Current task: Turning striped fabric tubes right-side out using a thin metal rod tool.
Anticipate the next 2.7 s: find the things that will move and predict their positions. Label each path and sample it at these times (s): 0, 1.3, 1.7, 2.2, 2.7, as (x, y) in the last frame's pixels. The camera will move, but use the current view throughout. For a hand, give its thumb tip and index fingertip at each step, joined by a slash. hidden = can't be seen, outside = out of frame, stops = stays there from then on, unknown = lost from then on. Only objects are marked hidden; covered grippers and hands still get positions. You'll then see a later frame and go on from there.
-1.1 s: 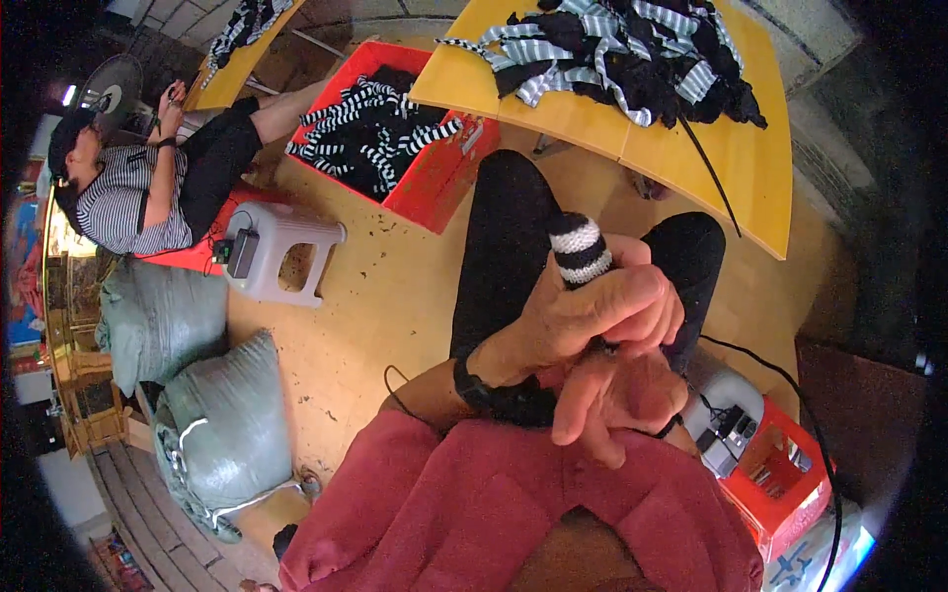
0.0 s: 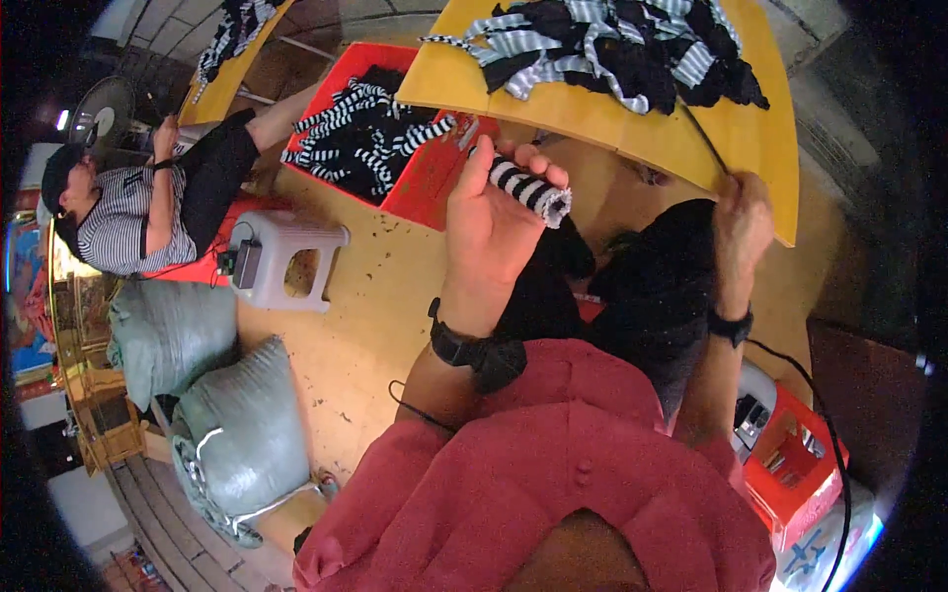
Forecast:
black-and-white striped fabric tube: (526, 186) (517, 258) (526, 250) (590, 316) (588, 277)
thin dark metal rod: (708, 145) (611, 333) hidden hidden hidden
left hand: (478, 140)/(501, 149) (557, 237)/(578, 264) (575, 245)/(581, 251) (489, 225)/(523, 245) (589, 270)/(592, 294)
right hand: (733, 184)/(737, 183) (622, 335)/(623, 328) (610, 338)/(607, 329) (616, 345)/(613, 340) (610, 347)/(602, 335)

